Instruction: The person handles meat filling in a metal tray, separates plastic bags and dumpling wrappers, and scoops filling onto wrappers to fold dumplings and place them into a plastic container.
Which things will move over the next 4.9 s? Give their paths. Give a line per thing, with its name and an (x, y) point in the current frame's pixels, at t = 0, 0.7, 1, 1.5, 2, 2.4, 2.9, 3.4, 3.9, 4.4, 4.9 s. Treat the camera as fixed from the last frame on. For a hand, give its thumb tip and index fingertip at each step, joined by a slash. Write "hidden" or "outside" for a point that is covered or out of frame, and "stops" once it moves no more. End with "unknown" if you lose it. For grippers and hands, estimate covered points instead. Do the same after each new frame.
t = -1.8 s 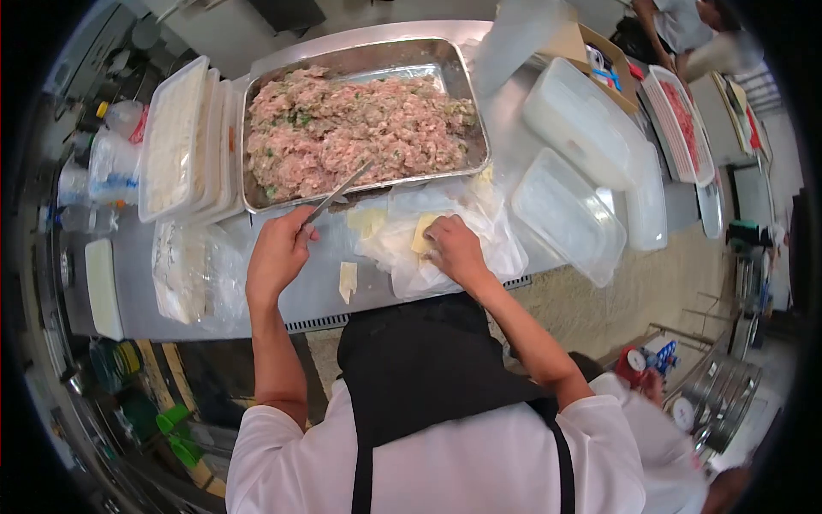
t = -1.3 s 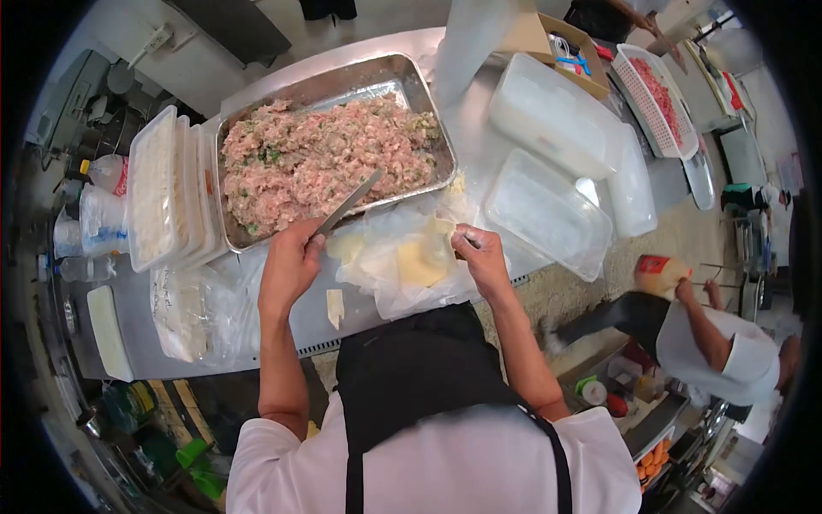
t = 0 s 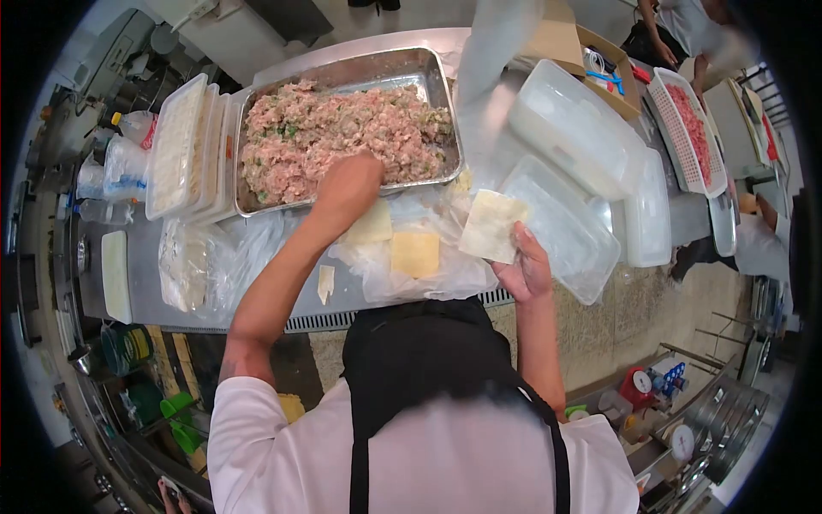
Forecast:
metal filling spatula: (388, 180) (405, 166) (417, 166) (427, 179) (429, 201) (432, 192) (435, 179) (448, 205) (451, 198) (412, 193) (402, 207)
yellow dumpling wrapper: (492, 226) (511, 213) (508, 205) (478, 188) (491, 188) (510, 195) (486, 190) (485, 189) (480, 182) (573, 217) (530, 180)
left hand: (363, 178)/(365, 178) (376, 174)/(390, 174) (397, 171)/(398, 168) (390, 200)/(406, 183) (388, 214)/(412, 199) (417, 167)/(410, 170) (392, 194)/(410, 180) (411, 223)/(425, 212) (410, 225)/(419, 213) (371, 226)/(378, 211) (366, 244)/(373, 226)
right hand: (522, 225)/(496, 204) (534, 210)/(516, 186) (539, 204)/(511, 181) (513, 181)/(491, 164) (516, 181)/(493, 165) (534, 192)/(516, 175) (512, 182)/(489, 165) (510, 183)/(491, 168) (477, 218)/(487, 177) (570, 194)/(555, 216) (525, 181)/(537, 181)

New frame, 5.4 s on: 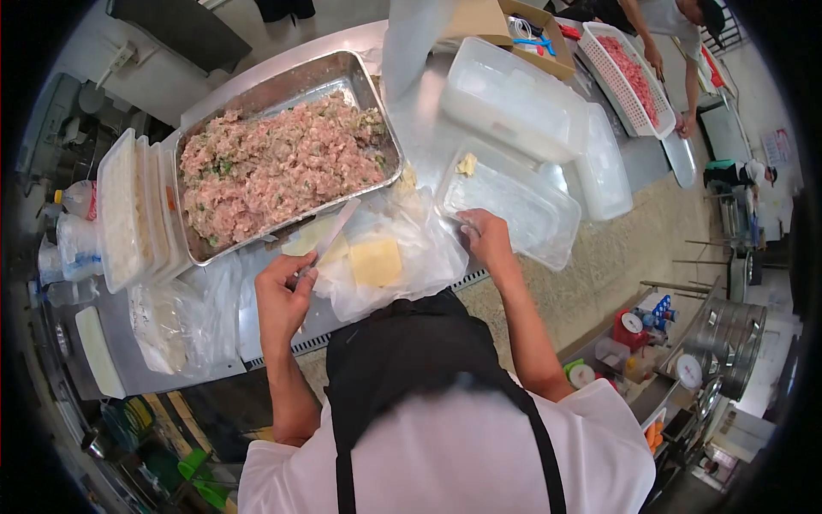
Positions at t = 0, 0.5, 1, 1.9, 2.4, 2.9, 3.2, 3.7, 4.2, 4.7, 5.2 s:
metal filling spatula: (334, 231) (320, 232) (303, 261) (313, 203) (332, 196) (376, 209) (389, 204) (384, 231) (338, 212) (318, 226) (295, 242)
yellow dumpling wrapper: (375, 261) (375, 261) (365, 255) (436, 224) (407, 197) (401, 181) (410, 177) (413, 205) (486, 178) (465, 173) (468, 173)
yellow dumpling wrapper: hidden hidden hidden hidden hidden hidden hidden hidden (376, 266) (376, 266) (355, 262)
left hand: (314, 275)/(314, 252) (306, 275)/(300, 249) (303, 292)/(296, 271) (285, 217)/(292, 213) (311, 220)/(321, 207) (345, 243)/(353, 227) (357, 238)/(368, 220) (349, 259)/(363, 239) (313, 259)/(315, 234) (300, 274)/(300, 250) (288, 276)/(289, 254)
right hand: (464, 230)/(460, 216) (422, 255)/(413, 241) (362, 281)/(362, 275) (456, 211)/(432, 196) (433, 179)/(407, 168) (416, 168)/(389, 157) (433, 166)/(409, 155) (407, 205)/(407, 192) (479, 172)/(487, 180) (469, 174)/(480, 173) (368, 275)/(367, 270)

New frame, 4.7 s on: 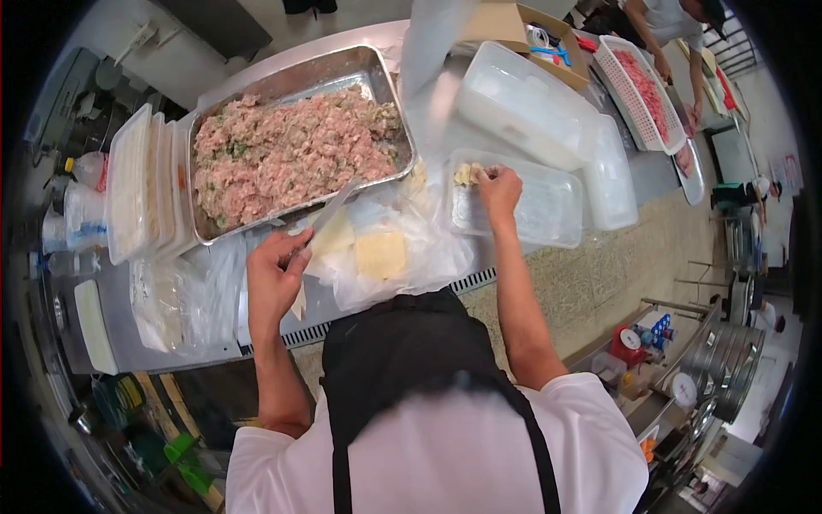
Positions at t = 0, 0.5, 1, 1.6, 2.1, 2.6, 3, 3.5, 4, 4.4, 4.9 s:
metal filling spatula: (329, 209) (303, 225) (308, 226) (365, 214) (355, 213) (329, 196) (352, 171) (359, 181) (407, 194) (359, 165) (373, 174)
yellow dumpling wrapper: (380, 254) (361, 250) (365, 256) (381, 254) (379, 250) (451, 216) (472, 214) (451, 200) (435, 184) (447, 182) (453, 188)
left hand: (306, 256)/(308, 232) (294, 257)/(297, 237) (292, 262)/(295, 241) (378, 251)/(369, 237) (372, 250)/(363, 240) (305, 228)/(309, 216) (324, 188)/(332, 183) (334, 196)/(347, 189) (367, 229)/(382, 207) (328, 176)/(333, 172) (349, 179)/(349, 174)
right hand: (480, 174)/(490, 174) (373, 266)/(373, 260) (375, 265)/(376, 262) (383, 240)/(384, 246) (390, 243)/(390, 243) (481, 196)/(455, 190) (495, 207)/(468, 180) (472, 189)/(451, 175) (452, 172)/(427, 161) (469, 172)/(452, 160) (470, 179)/(455, 168)

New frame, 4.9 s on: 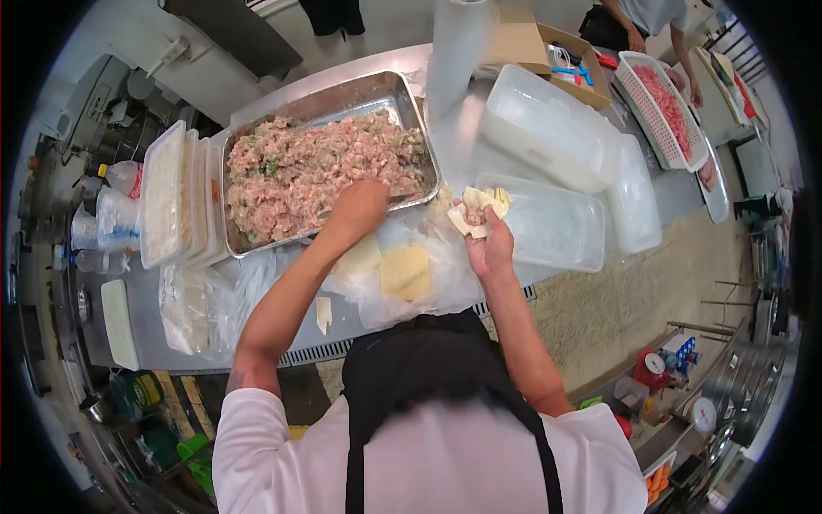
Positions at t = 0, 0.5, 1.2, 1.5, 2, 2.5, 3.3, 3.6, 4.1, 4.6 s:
metal filling spatula: (398, 198) (432, 210) (443, 214) (440, 214) (411, 199) (383, 202) (376, 209) (372, 213) (362, 213) (359, 216)
yellow dumpling wrapper: (474, 213) (455, 202) (465, 198) (467, 195) (500, 212) (546, 201) (517, 198) (519, 194) (425, 171) (421, 163)
left hand: (375, 202)/(376, 198) (395, 235)/(409, 220) (409, 242)/(426, 227) (401, 247)/(417, 227) (370, 244)/(380, 218) (354, 247)/(360, 220) (349, 256)/(352, 228) (349, 257)/(352, 230) stops
right hand: (491, 204)/(477, 193) (476, 192)/(454, 181) (484, 194)/(472, 172) (454, 227)/(461, 188) (517, 191)/(502, 203) (539, 189)/(532, 206) (512, 204)/(525, 199) (519, 196)/(528, 194) (431, 168)/(430, 163) (418, 169)/(424, 157)

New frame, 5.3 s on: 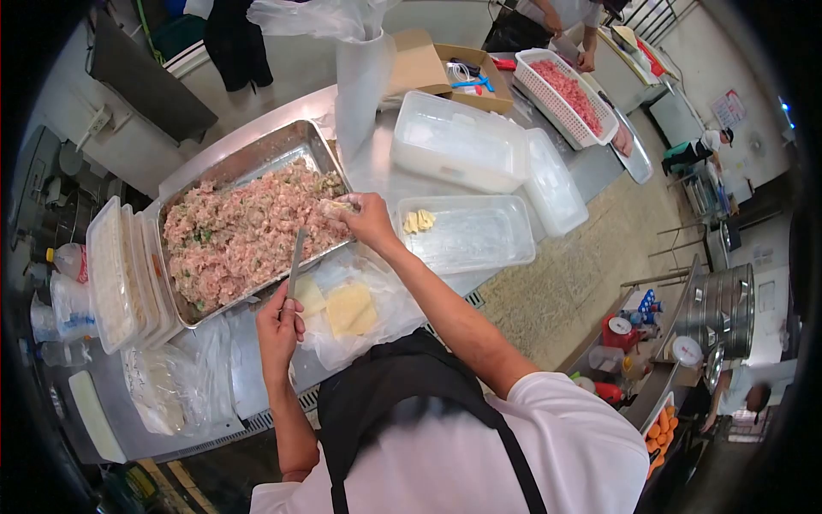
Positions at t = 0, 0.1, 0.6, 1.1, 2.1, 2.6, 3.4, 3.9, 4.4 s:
metal filling spatula: (297, 257) (295, 259) (293, 258) (315, 230) (260, 277) (283, 280) (308, 246) (342, 252) hidden
yellow dumpling wrapper: (337, 207) (337, 207) (339, 204) (347, 203) (378, 231) (384, 222) stops
yellow dumpling wrapper: hidden hidden hidden (345, 309) (345, 309) (356, 272) (389, 249) (383, 235) (394, 227)
left hand: (292, 301)/(290, 281) (289, 301)/(289, 281) (290, 299)/(289, 278) (307, 276)/(307, 245) (264, 317)/(257, 292) (266, 307)/(272, 278) (287, 261)/(300, 253) (315, 293)/(325, 269) (283, 268)/(288, 255)
right hand: (337, 211)/(340, 205) (336, 209)/(335, 207) (331, 205)/(332, 201) (327, 213)/(326, 202) (372, 245)/(366, 235) (373, 262)/(367, 262) (403, 240)/(388, 224) (395, 221)/(375, 215) (412, 213)/(393, 206)

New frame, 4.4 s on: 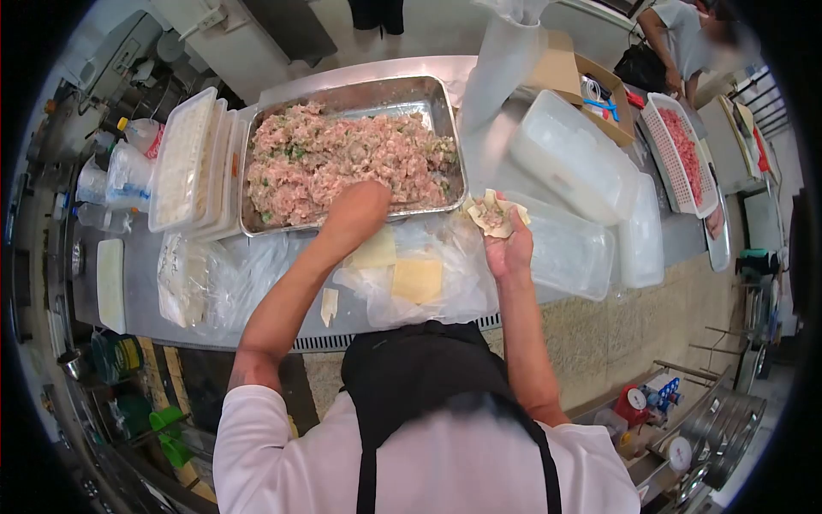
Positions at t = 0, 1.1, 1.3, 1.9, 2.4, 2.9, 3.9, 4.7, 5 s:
metal filling spatula: hidden (458, 219) (449, 212) (432, 205) (436, 218) (443, 233) (370, 192) (362, 215) (353, 232)
yellow dumpling wrapper: (495, 215) (480, 204) (477, 193) (511, 216) (461, 235) (492, 236) (535, 221) (527, 225) (527, 225)
left hand: (372, 211)/(380, 201) (422, 241)/(433, 229) (413, 241)/(425, 225) (408, 243)/(413, 210) (462, 251)/(450, 232) (454, 252)/(437, 237) (393, 236)/(376, 229) (363, 244)/(356, 235) (351, 259)/(344, 245)
right hand: (516, 208)/(500, 194) (500, 198)/(483, 182) (481, 237)/(488, 191) (494, 207)/(486, 221) (474, 212)/(458, 229) (511, 210)/(491, 227) (534, 224)/(546, 221) (412, 290)/(412, 284) (410, 289)/(411, 283)

